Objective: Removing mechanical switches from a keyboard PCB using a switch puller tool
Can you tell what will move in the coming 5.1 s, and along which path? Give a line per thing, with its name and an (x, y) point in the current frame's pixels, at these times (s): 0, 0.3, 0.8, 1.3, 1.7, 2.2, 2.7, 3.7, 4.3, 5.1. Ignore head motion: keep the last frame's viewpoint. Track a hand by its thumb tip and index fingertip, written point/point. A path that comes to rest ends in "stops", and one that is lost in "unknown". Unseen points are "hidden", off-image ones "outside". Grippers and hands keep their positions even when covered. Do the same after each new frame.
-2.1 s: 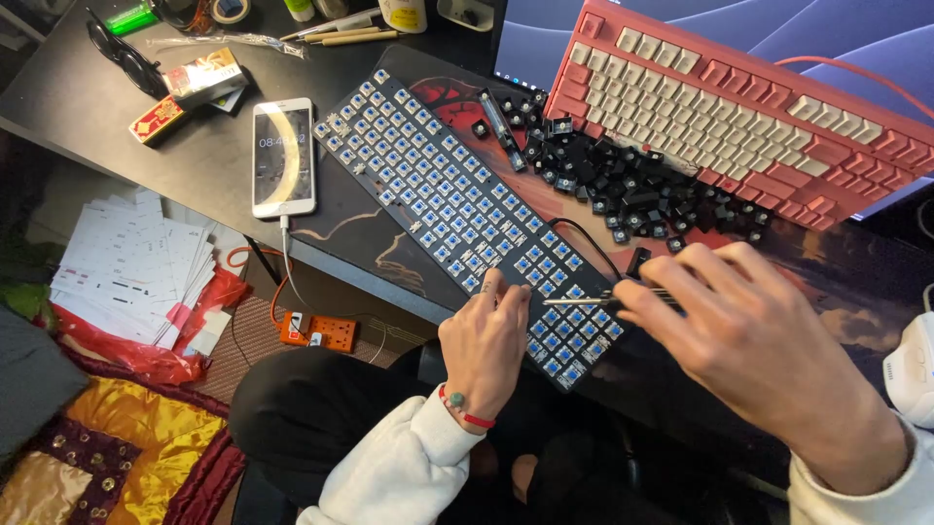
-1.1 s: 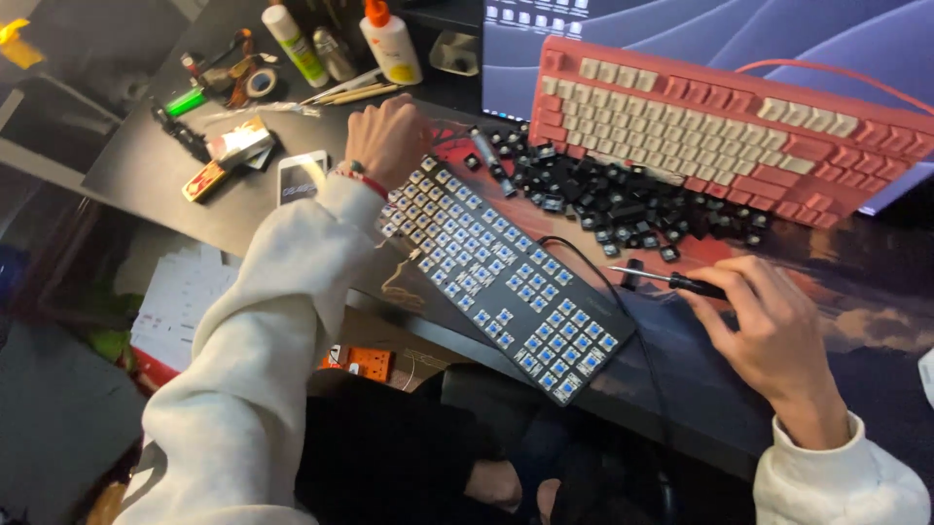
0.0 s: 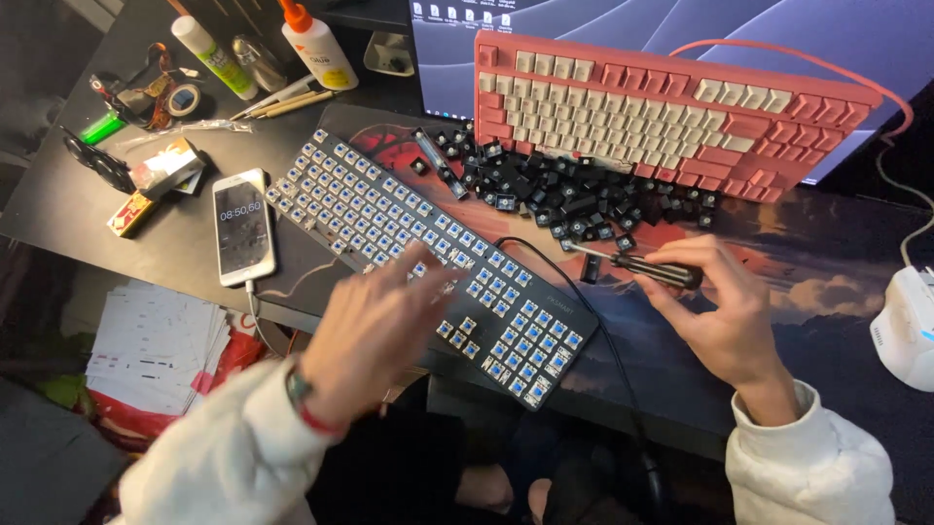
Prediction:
black-handled screwdriver: (630, 262) (621, 262) (576, 262) (580, 262) (570, 263) (566, 264) (564, 260) (544, 254) (557, 256) (542, 268)
left hand: (454, 297)/(467, 269) (471, 349)/(469, 332) (505, 262)/(501, 255) (493, 324)/(504, 315) (526, 313)/(512, 315) (523, 310)/(513, 315) (513, 311)/(510, 321) (501, 323)/(512, 318) stops
right hand: (640, 282)/(654, 258) (639, 266)/(646, 247) (570, 256)/(574, 242) (583, 255)/(591, 246) (578, 251)/(588, 240) (569, 255)/(580, 242) (566, 252)/(577, 239) (531, 260)/(562, 261) (542, 274)/(589, 252) (538, 264)/(561, 254)

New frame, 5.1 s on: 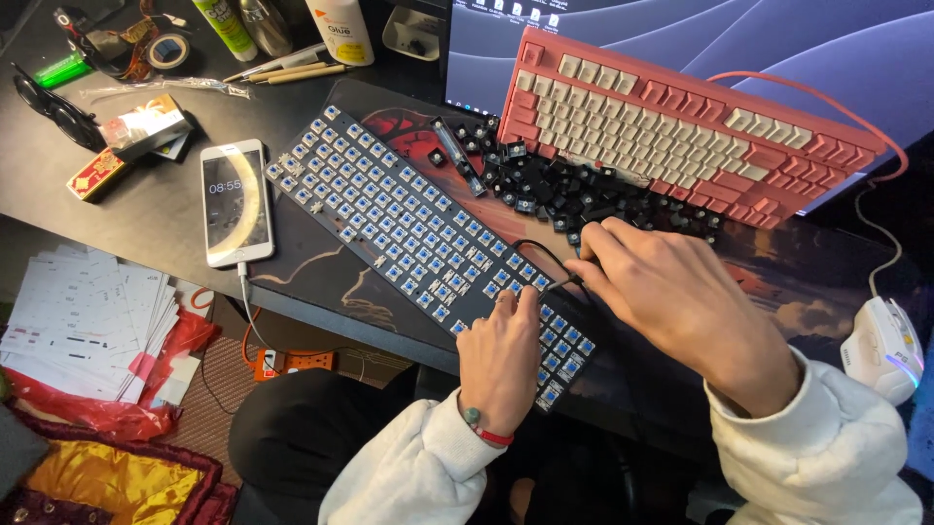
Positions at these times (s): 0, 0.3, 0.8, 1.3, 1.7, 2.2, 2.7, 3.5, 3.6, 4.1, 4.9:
left hand: (513, 323)/(523, 319) (515, 323)/(523, 319) (515, 326)/(527, 313) (514, 321)/(526, 318) (515, 325)/(530, 304) stops
right hand: (574, 269)/(597, 260) (555, 283)/(560, 268) (567, 265)/(595, 260) (583, 282)/(535, 256) (578, 273)/(520, 233) (579, 280)/(525, 226) (576, 285)/(518, 234) (575, 287)/(535, 220) (566, 291)/(536, 225) (558, 287)/(567, 267) (567, 281)/(575, 254)

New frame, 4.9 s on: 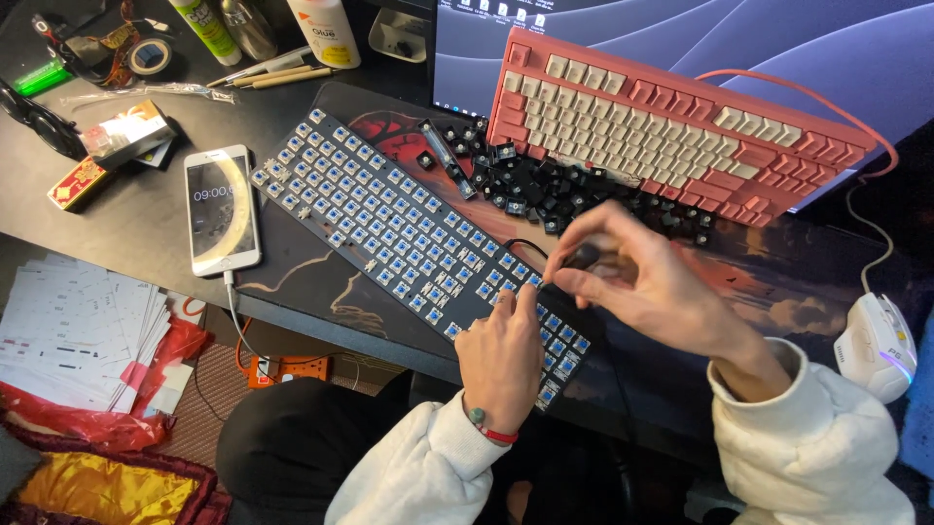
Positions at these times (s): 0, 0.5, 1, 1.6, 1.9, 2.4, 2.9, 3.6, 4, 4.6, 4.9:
right hand: (557, 282)/(565, 255) (557, 278)/(577, 243) (566, 268)/(593, 238) (555, 265)/(573, 249) (566, 247)/(552, 224) (568, 269)/(546, 202) (553, 270)/(529, 225) (552, 266)/(578, 246) (550, 274)/(527, 245) (556, 250)/(587, 236) (570, 280)/(594, 282)

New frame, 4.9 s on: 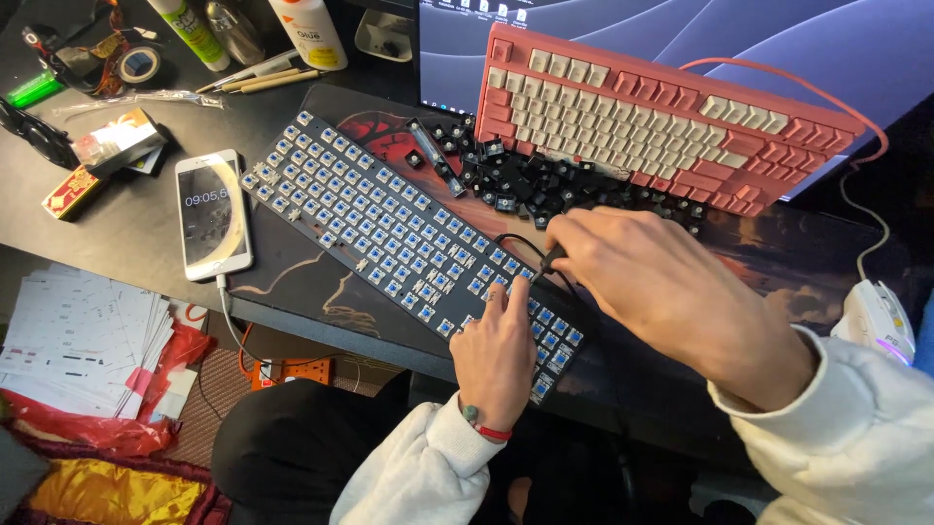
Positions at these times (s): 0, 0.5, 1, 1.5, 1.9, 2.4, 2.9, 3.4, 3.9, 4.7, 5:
black-handled screwdriver: (550, 258) (540, 274) (538, 276) (536, 277) hidden hidden hidden hidden hidden (559, 259) (569, 264)
left hand: (512, 320)/(517, 294) (512, 320)/(517, 296) (511, 324)/(514, 281) (513, 322)/(520, 293) (513, 323)/(520, 289) (512, 326)/(519, 298) (511, 323)/(519, 298) (511, 324)/(520, 295) (513, 325)/(521, 292) (510, 321)/(515, 298) (522, 302)/(511, 307)
right hand: (556, 273)/(580, 274) (603, 272)/(568, 261) (541, 273)/(552, 281) (564, 262)/(576, 265) (568, 260)/(561, 259) (540, 273)/(541, 274) (548, 269)/(549, 272) (565, 258)/(574, 267) (557, 264)/(568, 273) (611, 247)/(594, 259) (613, 246)/(602, 265)

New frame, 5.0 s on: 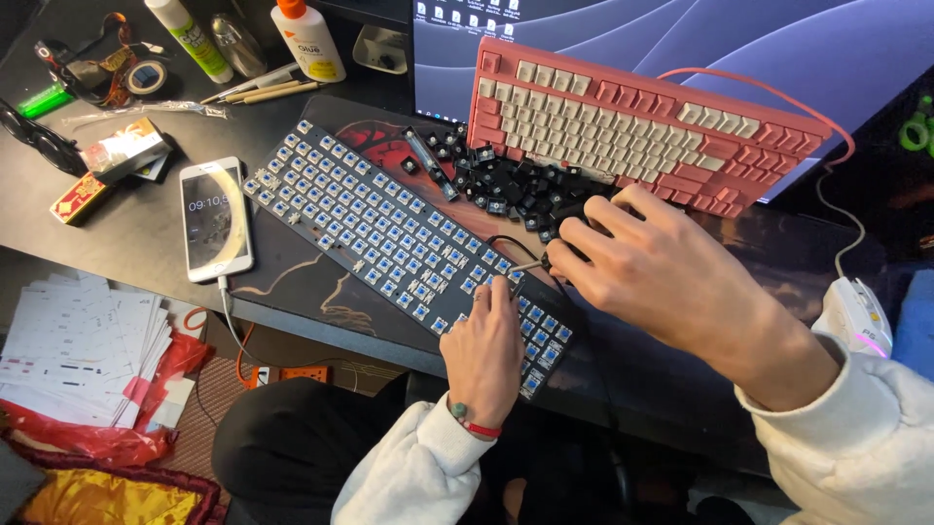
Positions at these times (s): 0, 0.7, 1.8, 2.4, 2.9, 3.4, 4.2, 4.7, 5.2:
black-handled screwdriver: (552, 258) (593, 258) (619, 245) (609, 258) (614, 255) (641, 290) (683, 343) (705, 334) (709, 333)
black keyboard with exposed blue switches: (409, 257) (409, 257) (409, 257) (409, 257) (409, 257) (414, 262) (460, 293) (466, 300) (470, 300)
metal tweezers: (517, 287) (512, 291) hidden hidden hidden hidden hidden (443, 202) (633, 268)
left hand: (512, 300)/(500, 304) (516, 295)/(499, 302) (507, 296)/(497, 306) (356, 131)/(341, 135) (358, 143)/(354, 132) (314, 125)/(302, 114) (320, 201)/(312, 200) (443, 220)/(459, 198) (629, 294)/(640, 284)
right hand: (592, 240)/(582, 258) (602, 261)/(618, 253) (641, 252)/(635, 234) (625, 270)/(623, 253) (628, 265)/(625, 249) (528, 408)/(573, 287) (612, 418)/(683, 323) (665, 375)/(703, 323) (731, 354)/(721, 327)

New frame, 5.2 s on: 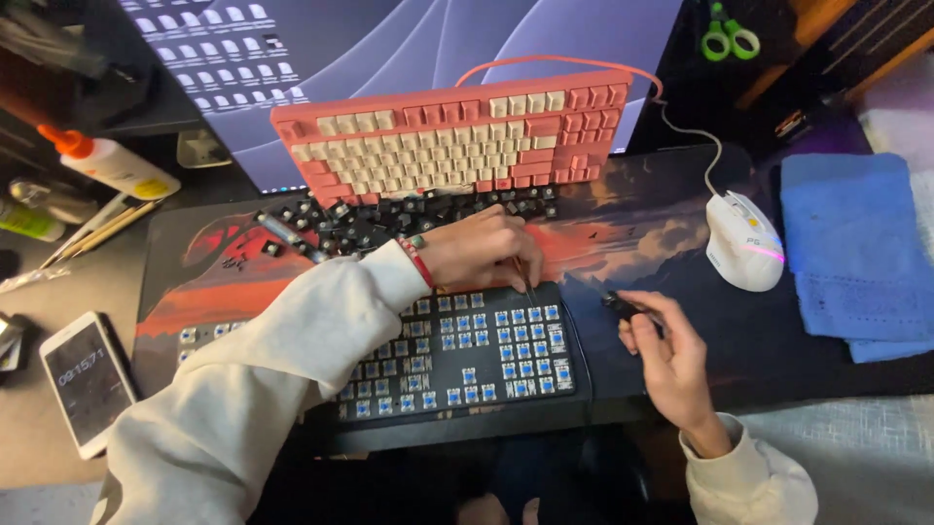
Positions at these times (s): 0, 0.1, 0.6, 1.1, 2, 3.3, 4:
metal tweezers: (520, 271) (523, 272) (525, 268) (530, 273) (530, 271) (528, 264) (217, 251)
left hand: (525, 298)/(532, 284) (529, 298)/(536, 285) (533, 286)/(539, 284) (534, 293)/(537, 286) (537, 291)/(540, 287) (540, 266)/(535, 267) (208, 252)/(202, 263)

